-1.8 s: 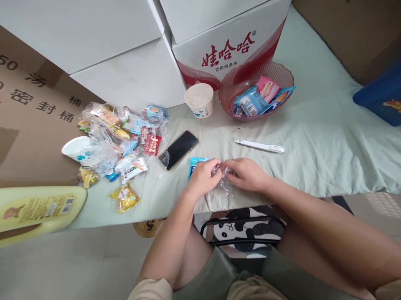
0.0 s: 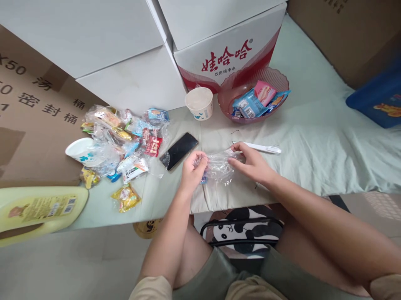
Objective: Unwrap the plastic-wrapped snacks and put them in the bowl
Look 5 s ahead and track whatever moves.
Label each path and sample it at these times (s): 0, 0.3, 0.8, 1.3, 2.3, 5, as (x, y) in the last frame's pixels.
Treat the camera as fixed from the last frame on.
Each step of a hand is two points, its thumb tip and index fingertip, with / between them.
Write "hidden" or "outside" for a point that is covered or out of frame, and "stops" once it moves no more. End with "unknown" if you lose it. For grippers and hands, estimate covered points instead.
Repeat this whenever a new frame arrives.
crumpled clear plastic wrap: (219, 167) (221, 167) (223, 170) (225, 165) (228, 170) hidden
left hand: (207, 157)/(206, 158) (209, 160)/(207, 158) (221, 166)/(220, 167) (220, 161)/(219, 162) (213, 166)/(210, 159) (204, 98)/(201, 95)
right hand: (229, 160)/(230, 154) (231, 163)/(230, 158) (233, 156)/(231, 146) (228, 163)/(230, 167) (245, 143)/(232, 155) (222, 173)/(216, 172)

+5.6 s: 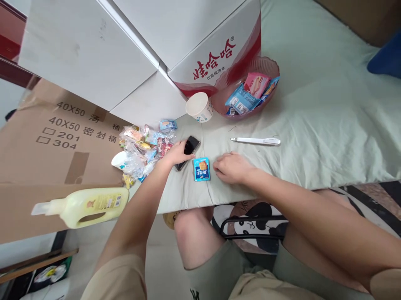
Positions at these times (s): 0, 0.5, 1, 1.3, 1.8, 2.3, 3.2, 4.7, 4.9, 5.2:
black smartphone: (187, 152) (182, 139) (192, 153) (194, 148) (218, 147) (220, 146) (188, 141) (184, 139) stops
white utility knife: (257, 141) (257, 141) (257, 141) (251, 141) (230, 140) (231, 140) (226, 145) (224, 152) stops
left hand: (195, 156)/(189, 143) (190, 138)/(183, 132) (181, 142)/(192, 142) (188, 142)/(191, 142) (213, 145)/(209, 136) (221, 146)/(201, 128) (195, 141)/(180, 131) (155, 147)/(153, 143) (164, 149)/(159, 148) (169, 152)/(164, 149)
right hand: (219, 171)/(219, 173) (218, 170)/(218, 172) (232, 148)/(230, 145) (252, 142)/(255, 140) (234, 143)/(235, 150) (236, 143)/(235, 148) (231, 148)/(232, 150) (228, 152)/(229, 154) stops

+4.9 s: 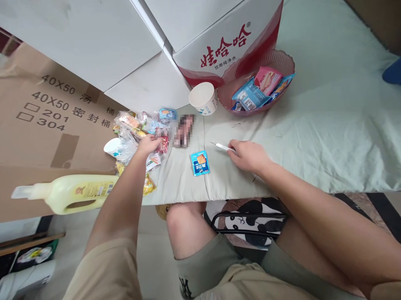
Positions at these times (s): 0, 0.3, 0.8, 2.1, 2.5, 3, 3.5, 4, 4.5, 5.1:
white utility knife: (226, 148) (226, 149) (227, 150) (232, 140) stops
pair of red and brown snack packets: (162, 140) (164, 140) (158, 147) (217, 164) (216, 164) (208, 163) (208, 159) (211, 154) (214, 154) (215, 154)
clear plastic wrap sheet: (163, 142) (165, 142) (159, 149) (218, 159) (216, 165) (208, 165) (208, 161) (211, 158) (214, 157) (215, 157)
left hand: (161, 140)/(156, 138) (166, 143)/(162, 140) (161, 144)/(152, 131) (230, 156)/(224, 144) (224, 155)/(223, 144) (208, 141)/(222, 143) (212, 141)/(223, 146) (217, 144)/(220, 143) (217, 144)/(223, 140) (219, 147)/(223, 144)
right hand: (230, 150)/(230, 152) (230, 151)/(230, 152) (230, 151)/(230, 152) (229, 151)/(215, 144) (232, 150)/(218, 136) (225, 162)/(213, 155) (218, 174)/(211, 165) (222, 156)/(222, 159) (225, 152)/(229, 157) (225, 154)/(230, 159)

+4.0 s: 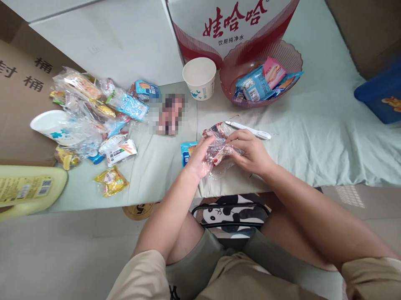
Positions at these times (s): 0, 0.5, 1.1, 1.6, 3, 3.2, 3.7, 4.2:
pair of red and brown snack packets: (217, 145) (220, 146) (220, 146) (220, 146) (205, 139) (207, 140) (215, 138) (212, 138)
clear plastic wrap sheet: (217, 150) (220, 149) (220, 149) (220, 149) (207, 140) (210, 141) (216, 143) (212, 138)
left hand: (217, 135)/(219, 134) (221, 135)/(224, 131) (221, 139)/(223, 135) (222, 139)/(224, 136) (203, 129)/(210, 131) (208, 130)/(213, 131) (225, 154)/(220, 133) (214, 147)/(217, 128)
right hand: (225, 149)/(223, 153) (227, 145)/(229, 151) (227, 146)/(230, 153) (226, 147)/(230, 153) (220, 154)/(209, 152) (224, 151)/(215, 147) (226, 144)/(225, 142) (241, 137)/(239, 123)

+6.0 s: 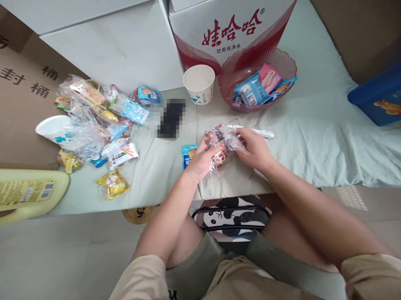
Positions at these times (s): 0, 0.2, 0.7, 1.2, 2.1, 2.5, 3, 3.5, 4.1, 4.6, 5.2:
pair of red and brown snack packets: (217, 147) (219, 145) (221, 151) (224, 153) (220, 152) (227, 147) (230, 149) (222, 149) (220, 145) (230, 142) (231, 140)
clear plastic wrap sheet: (224, 144) (227, 140) (229, 146) (224, 151) (219, 154) (219, 149) (216, 149) (213, 150) (212, 141) (226, 145) (218, 155)
left hand: (224, 145)/(220, 128) (222, 142)/(217, 127) (225, 144)/(225, 133) (226, 148)/(225, 138) (214, 138)/(219, 132) (214, 143)/(226, 137) (213, 143)/(225, 132) (207, 139)/(220, 133) (200, 137)/(209, 127) (213, 140)/(220, 128) (210, 142)/(224, 132)
right hand: (235, 146)/(228, 137) (244, 138)/(237, 129) (234, 144)/(230, 140) (230, 148)/(228, 145) (238, 140)/(229, 138) (221, 151)/(223, 135) (225, 151)/(223, 134) (220, 144)/(221, 132) (228, 165)/(220, 153) (235, 142)/(227, 134) (224, 148)/(225, 128)

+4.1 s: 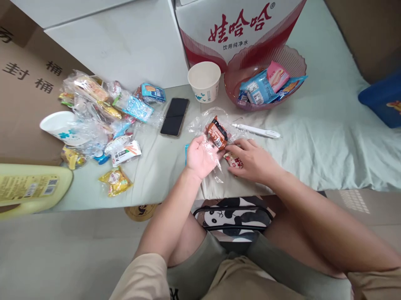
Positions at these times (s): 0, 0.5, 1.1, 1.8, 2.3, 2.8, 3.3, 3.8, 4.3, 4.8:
pair of red and brown snack packets: (224, 144) (234, 141) (235, 140) (268, 64) (243, 86) stops
clear plastic wrap sheet: (216, 140) (231, 145) (222, 155) (209, 144) (208, 152) (226, 137) (220, 136) (220, 149) (222, 149) (222, 151)
left hand: (204, 136)/(213, 126) (217, 139)/(225, 127) (215, 142)/(229, 132) (198, 135)/(204, 136) (188, 136)/(206, 126) (201, 139)/(199, 138) (191, 132)/(176, 120) (187, 141)/(187, 133) (183, 140)/(185, 140) (184, 137)/(185, 137)
right hand: (232, 165)/(224, 153) (241, 142)/(233, 134) (229, 148)/(230, 127) (243, 84)/(264, 42) (232, 146)/(234, 137) (275, 116)/(269, 108) (258, 127)/(267, 104) (244, 149)/(239, 137) (259, 138)/(256, 141) (254, 141)/(255, 145)

